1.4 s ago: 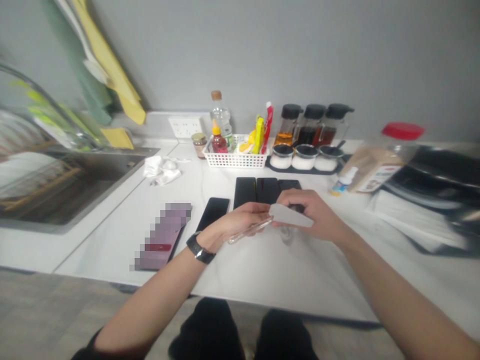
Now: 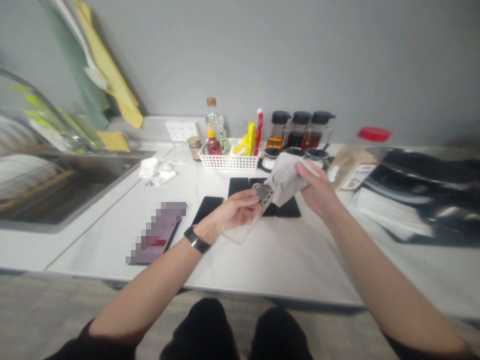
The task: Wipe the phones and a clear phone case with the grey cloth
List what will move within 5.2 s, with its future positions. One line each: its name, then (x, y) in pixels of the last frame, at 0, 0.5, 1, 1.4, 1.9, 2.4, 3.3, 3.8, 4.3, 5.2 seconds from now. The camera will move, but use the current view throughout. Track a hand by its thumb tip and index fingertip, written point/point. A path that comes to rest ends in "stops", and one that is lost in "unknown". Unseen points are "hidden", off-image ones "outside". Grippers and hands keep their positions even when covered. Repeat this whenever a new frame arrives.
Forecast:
grey cloth: (287, 177) (268, 189) (276, 192) (272, 194) (276, 188) (274, 190) (261, 205) (264, 201) (277, 203) (266, 201)
clear phone case: (247, 213) (251, 197) (270, 198) (268, 199) (257, 202) (265, 203) (255, 207) (257, 211) (267, 221) (252, 203)
left hand: (262, 198)/(255, 199) (253, 181)/(244, 188) (271, 188)/(268, 191) (279, 201)/(272, 168) (261, 194)/(261, 171) (273, 199)/(275, 182) (258, 186)/(264, 176) (256, 185)/(264, 180) (267, 194)/(273, 187) (253, 193)/(253, 171)
right hand: (295, 163)/(292, 161) (289, 167)/(272, 180) (280, 175)/(287, 194) (270, 181)/(277, 193) (288, 189)/(289, 185) (265, 192)/(271, 194) (259, 201)/(271, 214) (262, 198)/(270, 212) (272, 189)/(275, 204) (262, 200)/(266, 210)

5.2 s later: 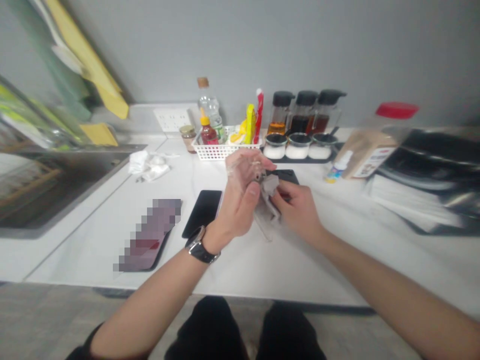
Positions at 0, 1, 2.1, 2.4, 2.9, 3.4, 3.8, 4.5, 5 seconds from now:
grey cloth: (270, 194) (276, 173) (283, 174) (278, 175) (269, 177) (278, 185) (279, 181) (291, 179) (272, 192)
clear phone case: (255, 198) (272, 214) (266, 209) (264, 212) (262, 211) (263, 206) (262, 202) (282, 188) (269, 205)
left hand: (257, 186)/(255, 158) (277, 179)/(295, 198) (265, 171)/(288, 191) (270, 173)/(288, 199) (275, 175)/(288, 193) (271, 173)/(284, 192) (270, 170)/(284, 188) (292, 201)/(293, 166) (281, 206)/(284, 176)
right hand: (266, 194)/(270, 205) (285, 176)/(276, 178) (287, 160)/(290, 173) (275, 175)/(280, 170) (281, 174)/(275, 179) (279, 179)/(278, 184) (279, 175)/(278, 181) (289, 162)/(285, 171) (270, 185)/(270, 192)

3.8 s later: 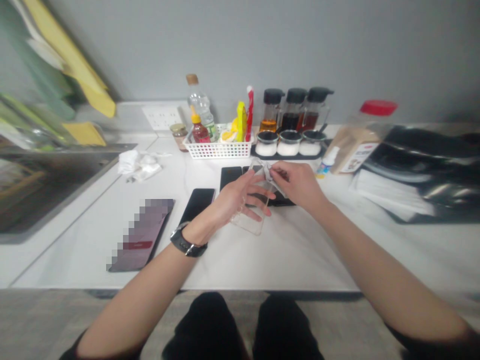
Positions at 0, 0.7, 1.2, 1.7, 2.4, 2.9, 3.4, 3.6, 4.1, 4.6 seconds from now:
grey cloth: (270, 177) (280, 175) (262, 188) (264, 187) (261, 200) (259, 200) (253, 209) (270, 191) (265, 196) (259, 194)
clear phone case: (253, 198) (271, 184) (257, 200) (254, 199) (250, 201) (245, 199) (236, 192) (264, 208) (260, 210) (245, 184)
left hand: (259, 166)/(274, 184) (280, 196)/(281, 163) (268, 201)/(271, 172) (265, 189)/(267, 170) (246, 165)/(245, 165) (241, 158)/(242, 160) (231, 153)/(233, 157) (259, 171)/(259, 175) (247, 157)/(263, 164) (231, 149)/(239, 162)
right hand: (270, 172)/(269, 178) (278, 159)/(274, 167) (260, 181)/(261, 188) (261, 183)/(265, 194) (256, 187)/(265, 201) (253, 189)/(264, 202) (250, 197)/(261, 208) (266, 177)/(274, 193) (262, 183)/(269, 196) (262, 182)/(263, 189)

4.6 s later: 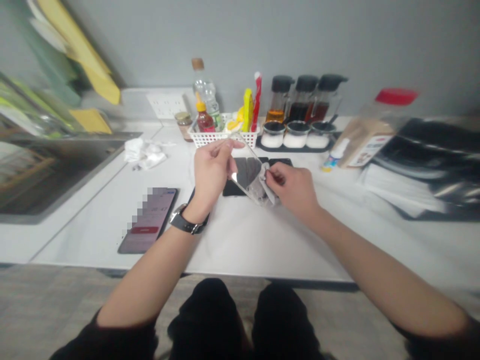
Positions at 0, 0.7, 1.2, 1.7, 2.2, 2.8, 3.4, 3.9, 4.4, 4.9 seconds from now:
grey cloth: (263, 185) (265, 182) (267, 178) (264, 182) (267, 177) (266, 178) (262, 168) (259, 188) (242, 208) (240, 213)
clear phone case: (251, 174) (255, 175) (258, 174) (255, 172) (260, 173) (258, 172) (260, 195) (257, 201) (248, 192) (250, 194)
left hand: (237, 137)/(244, 151) (246, 155)/(251, 167) (251, 149)/(255, 163) (249, 141)/(253, 155) (255, 147)/(256, 150) (225, 149)/(269, 140) (228, 144)/(271, 158) (240, 157)/(269, 175) (237, 149)/(268, 167) (241, 150)/(271, 167)
right hand: (267, 173)/(268, 180) (269, 171)/(271, 178) (269, 168)/(272, 176) (260, 174)/(273, 182) (266, 168)/(270, 179) (267, 166)/(267, 180) (266, 172)/(266, 165) (257, 187)/(246, 186) (245, 211)/(242, 214) (249, 216)/(246, 220)

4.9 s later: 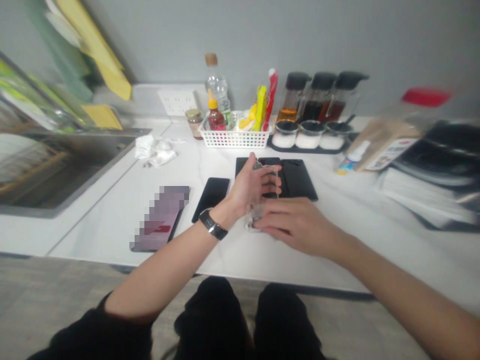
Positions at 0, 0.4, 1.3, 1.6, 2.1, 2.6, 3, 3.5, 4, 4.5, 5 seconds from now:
grey cloth: (254, 215) (281, 196) (275, 188) (274, 177) (263, 219) (273, 187) (273, 188) (260, 223) (274, 187) (277, 189) (276, 183)
clear phone case: (263, 196) (273, 215) (271, 200) (278, 206) (271, 204) (269, 214) (265, 215) (266, 212) (265, 217) (270, 208) (274, 209)
left hand: (256, 150)/(286, 169) (269, 158)/(295, 187) (252, 149)/(285, 166) (255, 157)/(288, 169) (263, 155)/(293, 177) (269, 162)/(293, 184) (271, 160)/(298, 187) (277, 163)/(300, 187) (278, 163)/(300, 185) (267, 156)/(295, 179) (267, 157)/(296, 179)
right hand: (264, 219)/(260, 223) (283, 184)/(280, 187) (285, 194)/(278, 197) (282, 184)/(275, 184) (267, 222)/(267, 227) (279, 194)/(281, 204) (277, 194)/(281, 203) (272, 213)/(271, 221) (278, 196)/(277, 202) (282, 191)/(283, 198) (284, 185)/(281, 190)

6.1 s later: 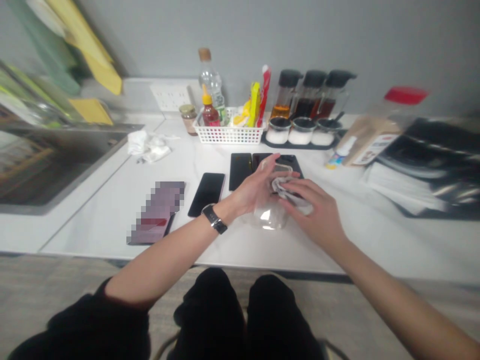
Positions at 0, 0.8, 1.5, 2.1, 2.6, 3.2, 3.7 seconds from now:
grey cloth: (291, 195) (283, 188) (278, 183) (250, 226) (260, 214) (254, 221) (270, 185)
clear phone case: (273, 196) (271, 200) (272, 205) (270, 202) (271, 207) (271, 209) (271, 212)
left hand: (278, 160)/(288, 159) (264, 158)/(293, 164) (269, 162)/(294, 172) (271, 162)/(299, 174) (273, 164)/(299, 178) (270, 165)/(295, 176) (273, 168)/(297, 184)
right hand: (281, 201)/(277, 192) (276, 194)/(272, 195) (276, 185)/(272, 190) (263, 218)/(258, 223) (268, 212)/(261, 218) (266, 224)/(264, 227) (274, 194)/(269, 197)

